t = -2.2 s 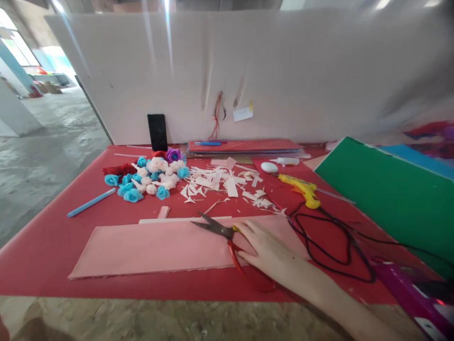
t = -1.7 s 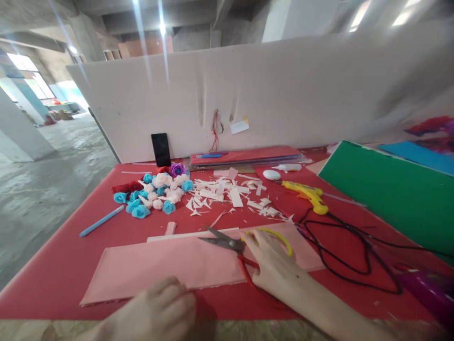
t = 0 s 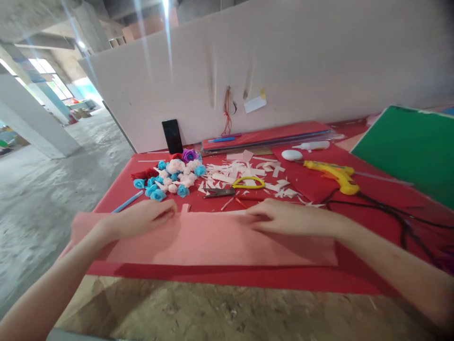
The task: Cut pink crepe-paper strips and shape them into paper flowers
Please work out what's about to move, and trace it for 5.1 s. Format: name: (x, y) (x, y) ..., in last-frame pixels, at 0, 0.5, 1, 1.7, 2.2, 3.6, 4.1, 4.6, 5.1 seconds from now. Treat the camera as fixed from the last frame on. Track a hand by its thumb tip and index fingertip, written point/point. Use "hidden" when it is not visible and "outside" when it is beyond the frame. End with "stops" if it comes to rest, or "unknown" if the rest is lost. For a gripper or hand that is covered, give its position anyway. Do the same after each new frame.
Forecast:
scissors with yellow and red handles: (232, 192) (232, 192) (234, 191) (234, 190) (275, 196) (290, 248) stops
long folded pink crepe-paper sheet: (202, 240) (195, 239) (186, 239) (175, 241) (175, 241) (183, 239) (182, 244) stops
left hand: (171, 215)/(166, 224) (174, 216)/(172, 223) (198, 217)/(199, 218) (194, 219)/(199, 222) (219, 224)/(221, 221) (230, 213)/(228, 217) (230, 214)/(230, 216) (230, 218)/(235, 221) (233, 224)/(236, 221)
right hand: (255, 222)/(258, 232) (231, 214)/(231, 221) (240, 196)/(238, 189) (247, 193)/(233, 184) (285, 199)/(267, 187) (315, 243)/(277, 229) (320, 243)/(279, 231) (318, 239)/(283, 233) (315, 242)/(280, 233)

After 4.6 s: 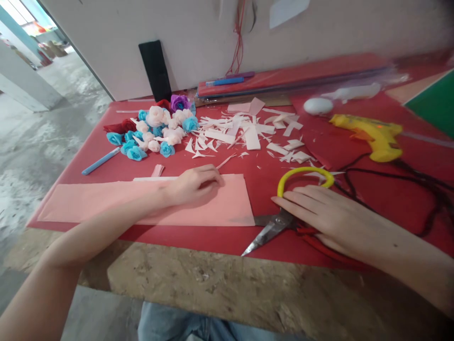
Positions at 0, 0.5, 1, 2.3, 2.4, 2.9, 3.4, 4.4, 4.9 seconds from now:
scissors with yellow and red handles: (285, 220) (282, 222) (285, 223) (286, 227) (288, 228) (293, 230) (278, 226) (271, 227) (276, 230)
left hand: (216, 184)/(222, 187) (218, 191)/(224, 187) (218, 194)/(224, 189) (219, 195)/(224, 189) (219, 195)/(224, 190) (219, 195)/(224, 189) (219, 195)/(223, 189) (224, 208)/(224, 188) (223, 207)/(224, 189)
right hand: (318, 211)/(276, 202) (314, 214)/(272, 201) (313, 213)/(281, 206) (307, 228)/(282, 206) (313, 228)/(285, 210) (321, 228)/(290, 205) (297, 223)/(274, 202) (294, 227)/(268, 205) (290, 223)/(274, 207)

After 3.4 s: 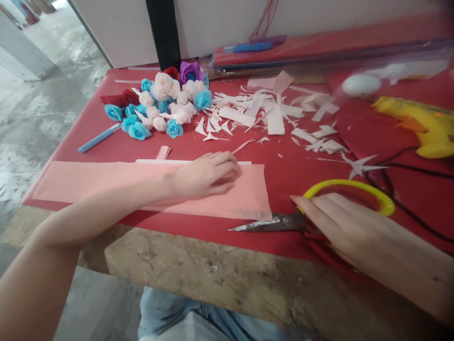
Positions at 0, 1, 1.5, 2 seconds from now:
scissors with yellow and red handles: (298, 222) (290, 223) (296, 225) (285, 223)
left hand: (233, 184)/(237, 177) (238, 199)/(238, 176) stops
right hand: (323, 220)/(296, 196) (321, 225)/(290, 199) (315, 220)/(296, 201) (302, 218)/(282, 201)

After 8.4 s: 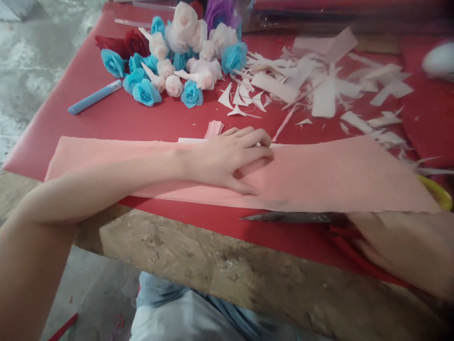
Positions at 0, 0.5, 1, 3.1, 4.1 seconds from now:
scissors with yellow and red handles: hidden hidden (327, 219) hidden (305, 215)
long folded pink crepe-paper sheet: (245, 176) (253, 176) (251, 178) (256, 175) (268, 173)
left hand: (259, 197)/(269, 161) (255, 178)/(271, 161) (256, 180)/(268, 158) (255, 177)/(271, 161) (269, 176)/(280, 158)

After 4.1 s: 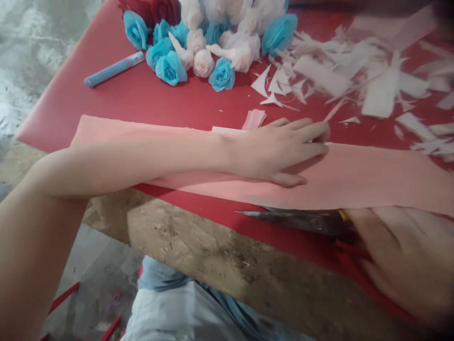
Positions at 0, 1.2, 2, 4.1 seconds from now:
scissors with yellow and red handles: (333, 224) (324, 221) (318, 220) (330, 217)
left hand: (301, 177)/(314, 158) (252, 163)/(271, 157) (269, 170)/(287, 159) (264, 166)/(285, 158)
right hand: (348, 227)/(331, 209) (353, 221)/(329, 205) (341, 222)/(322, 206) (338, 222)/(326, 202)

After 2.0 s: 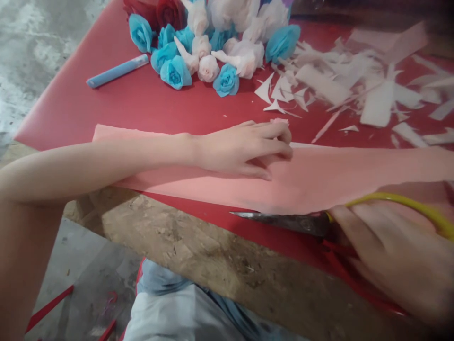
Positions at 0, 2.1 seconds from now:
scissors with yellow and red handles: (319, 225) (331, 222)

